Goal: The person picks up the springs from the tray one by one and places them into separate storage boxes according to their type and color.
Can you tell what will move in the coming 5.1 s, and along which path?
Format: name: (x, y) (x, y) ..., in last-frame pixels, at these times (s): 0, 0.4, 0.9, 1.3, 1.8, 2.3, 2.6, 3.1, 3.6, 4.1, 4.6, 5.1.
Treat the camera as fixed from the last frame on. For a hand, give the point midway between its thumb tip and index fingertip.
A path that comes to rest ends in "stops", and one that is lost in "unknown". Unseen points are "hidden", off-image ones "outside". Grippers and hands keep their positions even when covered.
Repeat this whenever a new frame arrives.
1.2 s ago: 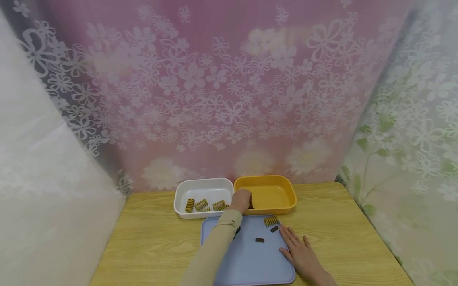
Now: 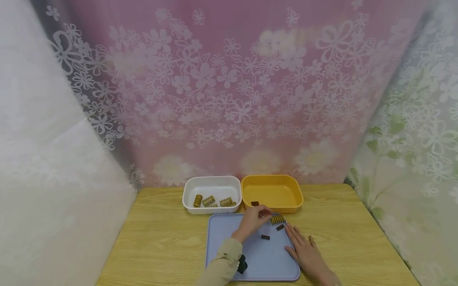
small dark brown spring: (266, 238) (266, 238) (266, 239) (266, 235) (263, 226) (261, 215) (259, 205) (257, 191) (258, 196) (258, 201) stops
left hand: (276, 214) (276, 229) (273, 241) (274, 235) (271, 225) (268, 216) (267, 205) (265, 191) (264, 195) (263, 198) (272, 192) (275, 205)

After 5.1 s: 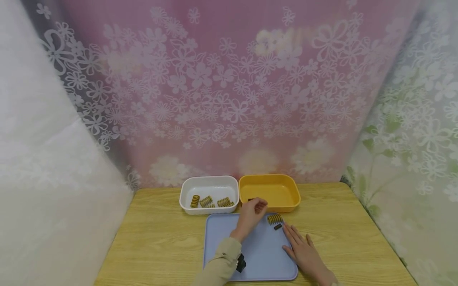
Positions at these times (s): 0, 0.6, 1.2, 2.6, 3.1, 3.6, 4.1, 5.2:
large yellow spring: (274, 219) (274, 219) (276, 219) (256, 209) (236, 192) (223, 192) (223, 195) (221, 196)
left hand: (272, 205) (281, 214) (283, 219) (266, 208) (244, 191) (230, 191) (229, 193) (253, 196)

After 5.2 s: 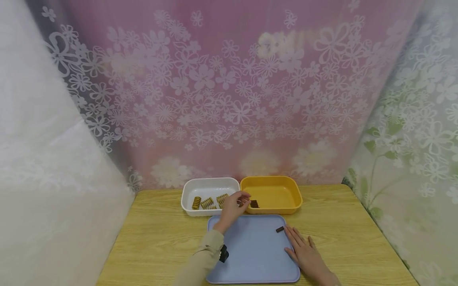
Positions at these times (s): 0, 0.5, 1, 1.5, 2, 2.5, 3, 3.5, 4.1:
small dark brown spring: (280, 230) (280, 230) (280, 230) (279, 228) (277, 227) (272, 216) (263, 198) (262, 198) (261, 205)
left hand: (255, 199) (267, 210) (281, 220) (287, 228) (283, 227) (280, 217) (270, 199) (269, 200) (268, 204)

